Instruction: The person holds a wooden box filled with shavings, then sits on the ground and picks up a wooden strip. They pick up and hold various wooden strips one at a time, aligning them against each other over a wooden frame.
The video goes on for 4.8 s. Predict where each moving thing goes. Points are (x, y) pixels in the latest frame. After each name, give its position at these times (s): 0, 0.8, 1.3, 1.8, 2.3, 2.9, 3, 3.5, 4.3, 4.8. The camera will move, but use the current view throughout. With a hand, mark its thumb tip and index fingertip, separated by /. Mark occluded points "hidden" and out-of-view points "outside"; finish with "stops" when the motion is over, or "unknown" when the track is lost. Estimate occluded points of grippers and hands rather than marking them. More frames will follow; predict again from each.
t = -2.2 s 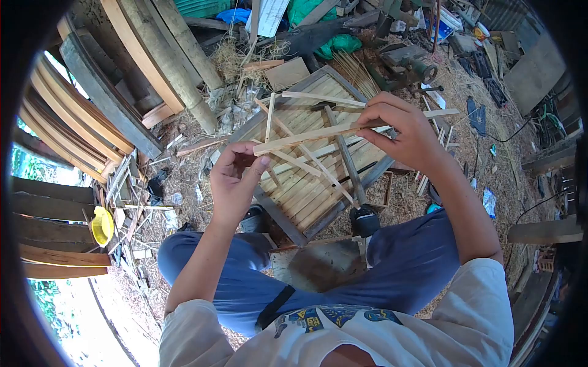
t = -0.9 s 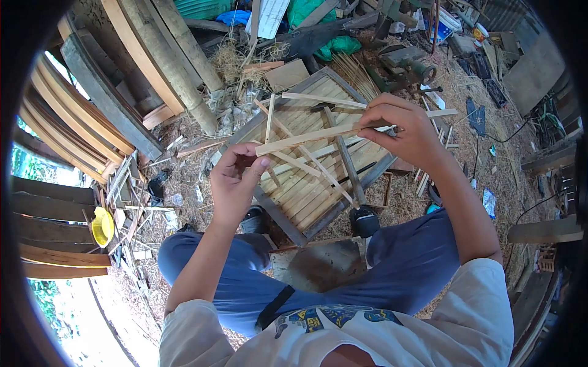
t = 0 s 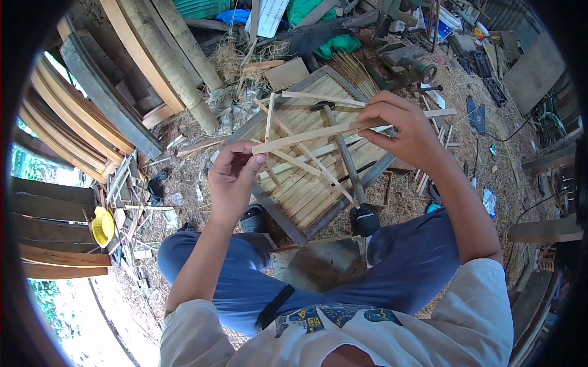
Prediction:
long wooden strip with holes: (344, 128) (340, 126) (340, 128) (340, 128) (341, 130) (343, 130) (343, 130) (341, 129) (356, 133) (362, 154)
right hand: (365, 133)/(365, 120) (366, 132)/(367, 117) (365, 135)/(365, 119) (367, 134)/(366, 119) (368, 135)/(368, 122) (370, 136)/(368, 123) (370, 135)/(368, 122) (373, 136)/(370, 121) (385, 142)/(384, 136) (391, 157)/(394, 148)

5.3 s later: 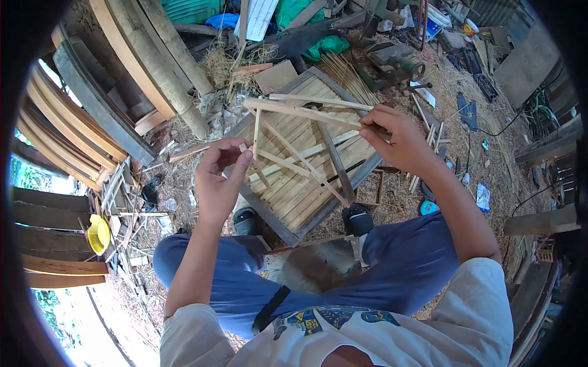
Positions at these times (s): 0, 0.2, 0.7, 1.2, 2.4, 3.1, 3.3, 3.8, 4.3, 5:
long wooden strip with holes: (334, 120) (333, 117) (310, 117) (282, 112) (272, 107) (261, 120) (263, 125) (260, 133) (260, 143) (267, 159)
short wooden strip: (257, 168) (252, 168) (234, 165) (196, 142) (197, 134) stops
left hand: (248, 155)/(241, 142) (241, 156)/(236, 142) (223, 155)/(217, 142) (183, 129)/(178, 122) (189, 117)/(179, 120) (189, 120)/(184, 117) (186, 122)/(184, 120) (182, 125)/(180, 120) (186, 128)/(183, 114) (187, 126)/(183, 114)
right hand: (364, 133)/(364, 127) (358, 131)/(356, 125) (323, 125)/(324, 122) (300, 119)/(300, 115) (292, 120)/(292, 110) (290, 134)/(284, 123) (292, 140)/(286, 129) (291, 148)/(283, 137) (290, 163)/(281, 147) (283, 177)/(277, 161)

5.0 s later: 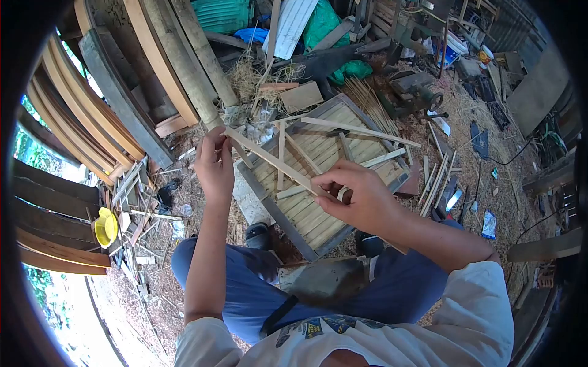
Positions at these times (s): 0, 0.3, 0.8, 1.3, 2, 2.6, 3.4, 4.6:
right hand: (322, 200)/(317, 186) (319, 202)/(315, 187) (317, 213)/(308, 188) (336, 219)/(325, 193) (338, 219)/(326, 196) (337, 221)/(326, 198) (339, 221)/(327, 198) (340, 215)/(325, 195)

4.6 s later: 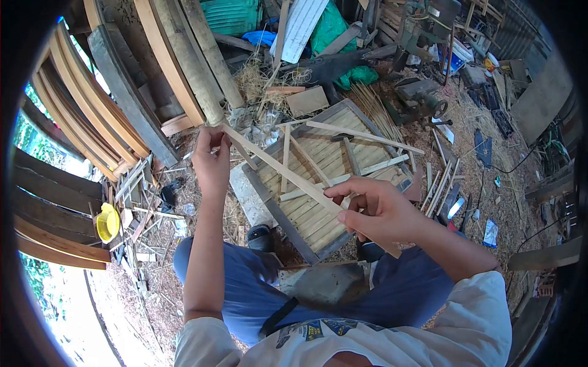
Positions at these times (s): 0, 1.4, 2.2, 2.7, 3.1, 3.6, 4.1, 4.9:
long wooden strip with holes: (304, 185) (273, 185) (267, 187) (267, 187) (268, 186) (267, 188) (276, 194) (296, 189)
right hand: (342, 218)/(328, 198) (296, 199)/(294, 194) (291, 220)/(293, 213) (291, 223)/(295, 216) (290, 218)/(295, 212) (287, 217)/(293, 215) (289, 216)/(301, 223) (303, 198)/(304, 197)

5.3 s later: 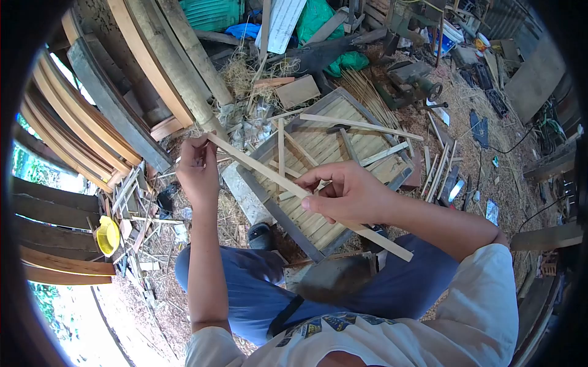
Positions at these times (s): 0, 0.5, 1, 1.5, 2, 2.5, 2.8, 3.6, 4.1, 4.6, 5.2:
long wooden strip with holes: (301, 193) (302, 197) (319, 157) (318, 143) (324, 147) (324, 147) (324, 147) (325, 146) (334, 141) (356, 174) (375, 208)
short wooden strip: hidden hidden (230, 149) (236, 153) (236, 150) (248, 149) (266, 154) (263, 160) stops
short wooden strip with holes: (281, 153) (281, 153) (281, 153) (281, 153) (281, 156) (300, 145) (304, 171) (298, 187) (306, 201) (316, 222) (315, 245)
left hand: (209, 144)/(207, 142) (211, 145)/(208, 135) (212, 141)/(210, 133) (219, 146)/(219, 143) (221, 151)/(218, 141) (229, 144)/(215, 129) (259, 144)/(237, 124) (291, 176)/(286, 166) (305, 203)/(297, 191) (326, 227)/(322, 217) (340, 244)/(330, 235)
right hand: (304, 205)/(296, 193) (302, 207)/(294, 195) (321, 169)/(318, 160) (313, 174)/(317, 166) (278, 186)/(292, 181) (307, 184)/(312, 187) (318, 206)/(324, 202) (333, 176)/(337, 165) (351, 159)/(352, 151) (398, 173)/(408, 178) (413, 162)/(423, 167)

